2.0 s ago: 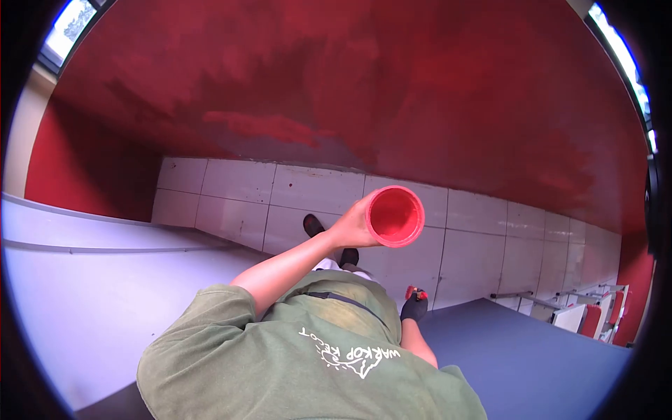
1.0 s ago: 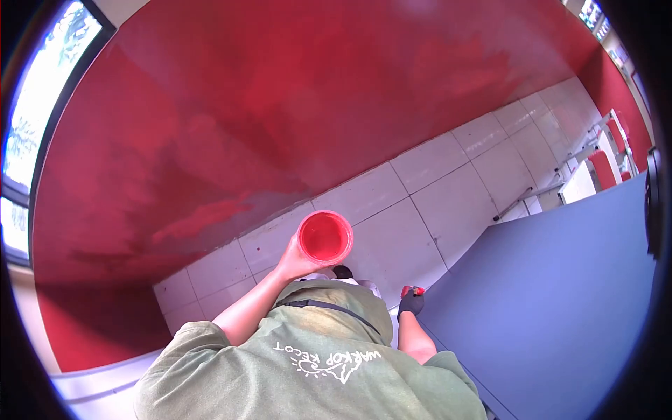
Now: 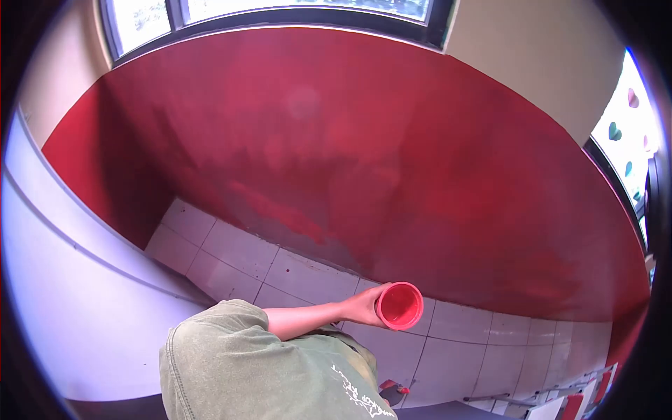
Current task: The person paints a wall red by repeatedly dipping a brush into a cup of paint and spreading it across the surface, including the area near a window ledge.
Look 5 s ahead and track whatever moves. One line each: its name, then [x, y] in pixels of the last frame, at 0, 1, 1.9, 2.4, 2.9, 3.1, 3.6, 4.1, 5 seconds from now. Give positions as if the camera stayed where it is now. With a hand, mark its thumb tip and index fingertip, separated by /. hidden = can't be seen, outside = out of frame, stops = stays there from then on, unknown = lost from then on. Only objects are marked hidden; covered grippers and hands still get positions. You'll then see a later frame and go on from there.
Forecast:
red plastic paint cup: [399, 306] [351, 284] [354, 292] [353, 297] [360, 298] stops
wooden paintbrush with red tip: [394, 387] [425, 293] [442, 297] [388, 294] [383, 286] [378, 285] [381, 287] [382, 288] [411, 301]
left hand: [393, 329]/[407, 289] [352, 311]/[355, 263] [353, 321]/[359, 269] [358, 327]/[366, 275] [362, 327]/[369, 277] [361, 326]/[368, 276] [363, 326]/[367, 279] stops
right hand: [389, 381]/[385, 381] [441, 299]/[433, 292] [462, 300]/[468, 283] [380, 292]/[389, 282] [370, 287]/[377, 279] [364, 285]/[374, 280] [368, 286]/[376, 282] [369, 286]/[378, 284] [429, 293]/[426, 290]

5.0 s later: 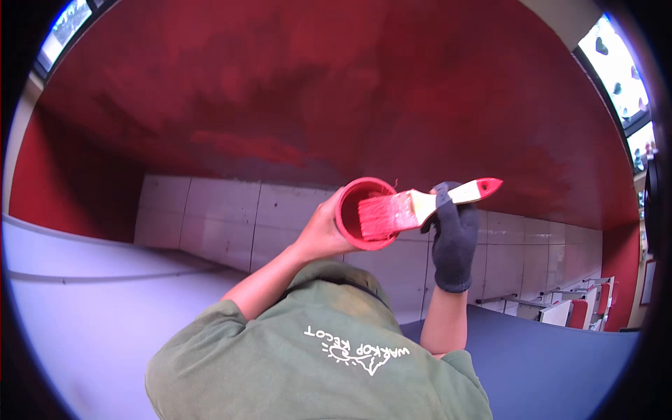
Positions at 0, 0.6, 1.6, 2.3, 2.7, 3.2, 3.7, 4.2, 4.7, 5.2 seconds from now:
red plastic paint cup: [365, 213] [365, 213] [359, 207] [368, 147] [341, 142] [338, 136] [335, 131] [307, 124] [331, 128] [337, 131]
wooden paintbrush with red tip: [425, 205] [423, 207] [422, 195] [487, 115] [523, 49] [467, 53] [485, 61] [429, 16] [593, 111] [581, 66]
left hand: [375, 246]/[370, 192] [382, 245]/[375, 193] [386, 237]/[367, 183] [395, 189]/[369, 118] [357, 189]/[341, 115] unknown
right hand: [443, 193]/[438, 190] [439, 200]/[432, 198] [439, 185]/[423, 179] [506, 122]/[502, 107] [535, 65]/[547, 62] [436, 81]/[454, 56] [456, 84]/[480, 56] [396, 41]/outside [596, 119]/[604, 125] [555, 56]/[575, 59]

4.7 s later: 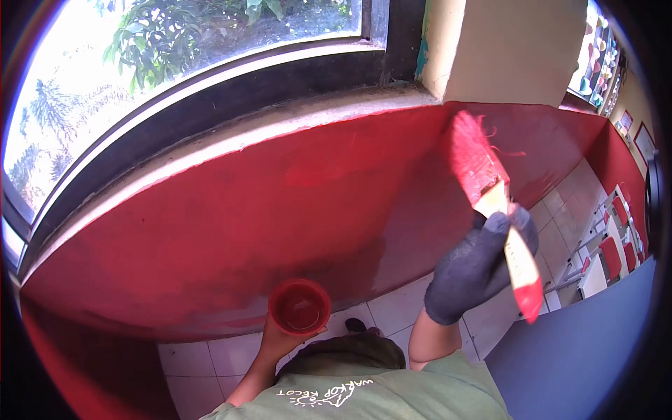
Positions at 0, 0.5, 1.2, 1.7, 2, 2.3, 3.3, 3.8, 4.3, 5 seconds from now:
red plastic paint cup: [299, 308] [305, 308] [302, 308] [302, 307] [298, 303] [297, 305] [291, 306] [276, 312] [280, 311] [285, 309]
wooden paintbrush with red tip: [496, 207] [461, 203] [484, 201] [462, 199] [379, 222] [453, 219] [308, 222] [265, 253] [335, 194] [328, 216]
left hand: [324, 331]/[297, 289] [329, 334]/[300, 287] [328, 332]/[300, 289] [325, 333]/[301, 292] [324, 325]/[300, 286] [322, 331]/[298, 292] [320, 328]/[294, 286] [307, 334]/[279, 292] unknown
right hand: [499, 219]/[513, 206] [431, 209]/[449, 211] [476, 208]/[486, 198] [459, 200]/[468, 192] [363, 231]/[368, 231] [428, 223]/[440, 222] [291, 249]/[286, 239] [245, 294]/[246, 277] [344, 211]/[365, 185] [312, 248]/[312, 243]

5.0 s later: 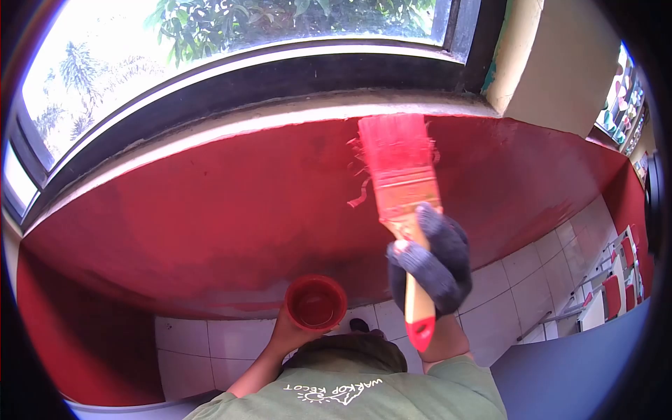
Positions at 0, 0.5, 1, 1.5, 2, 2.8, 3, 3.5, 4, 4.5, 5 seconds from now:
red plastic paint cup: [315, 303] [317, 305] [310, 307] [322, 304] [326, 299] [333, 297] [330, 297] [333, 299] [315, 310] [277, 326] [265, 325]
wooden paintbrush with red tip: [407, 225] [382, 232] [375, 259] [422, 248] [443, 246] [434, 240] [470, 243] [446, 258] [416, 260] [350, 299] [300, 312]
left hand: [337, 332]/[310, 282] [339, 331]/[315, 285] [334, 331]/[310, 287] [345, 329]/[322, 284] [347, 326]/[324, 282] [354, 322]/[330, 277] [351, 326]/[330, 282] [352, 326]/[331, 281] [334, 337]/[313, 290] [296, 352]/[276, 310] [275, 348]/[256, 311]
right hand: [382, 252]/[394, 249] [363, 261]/[370, 252] [363, 279]/[369, 274] [413, 265]/[424, 262] [434, 264]/[444, 262] [433, 255]/[442, 245] [467, 268]/[473, 252] [446, 278]/[451, 262] [421, 278]/[423, 263] [350, 303]/[351, 295] [304, 320]/[305, 305]

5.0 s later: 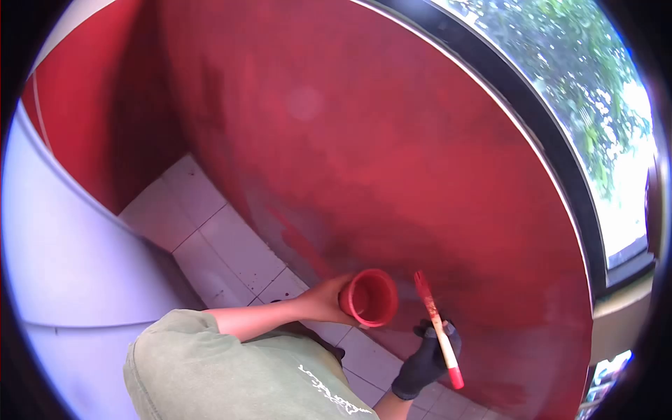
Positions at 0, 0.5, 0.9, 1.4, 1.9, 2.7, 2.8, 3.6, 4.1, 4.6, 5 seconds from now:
red plastic paint cup: [370, 298] [363, 320] [345, 322] [359, 323] [359, 322] [368, 332] [374, 334] [391, 325] [375, 318] stops
wooden paintbrush with red tip: [437, 323] [456, 338] [389, 338] [390, 321] [394, 321] [425, 342] [426, 343] [503, 336] [523, 321] [510, 328] [519, 330]
left hand: [363, 325]/[368, 279] [360, 345]/[362, 297] [342, 346]/[347, 302] [357, 346]/[364, 303] [356, 345]/[360, 303] [371, 359]/[386, 321] [380, 361]/[389, 323] [389, 355]/[402, 313] [375, 348]/[386, 307] stops
right hand: [435, 331]/[446, 322] [459, 344]/[475, 332] [386, 335]/[400, 327] [377, 319]/[388, 315] [383, 318]/[394, 314] [442, 338]/[435, 336] [440, 339]/[435, 335] [497, 340]/[514, 337] [514, 324]/[533, 322] [492, 333]/[502, 333] [500, 335]/[510, 334]

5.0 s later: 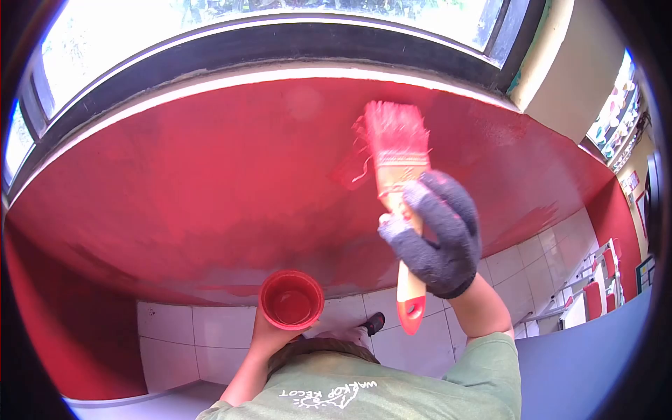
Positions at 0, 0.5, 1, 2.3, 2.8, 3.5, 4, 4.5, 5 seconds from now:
red plastic paint cup: [291, 300] [288, 299] [286, 302] [292, 307] [287, 311] [270, 307] [270, 304] [261, 309] [265, 309]
wooden paintbrush with red tip: [403, 205] [377, 187] [349, 221] [414, 195] [377, 198] [361, 228] [347, 235] [367, 222] [355, 262]
left hand: [320, 324]/[291, 282] [315, 324]/[288, 285] [314, 325]/[285, 283] [319, 330]/[296, 293] [315, 335]/[291, 297] [299, 331]/[274, 299] [299, 328]/[275, 299] [292, 331]/[266, 301] [295, 331]/[268, 300]
right hand: [391, 227]/[383, 226] [373, 216]/[359, 208] [344, 244]/[332, 242] [400, 215]/[393, 213] [364, 216]/[354, 214] [363, 252]/[350, 245] [349, 253]/[337, 248] [362, 232]/[352, 229] [351, 273]/[345, 263]

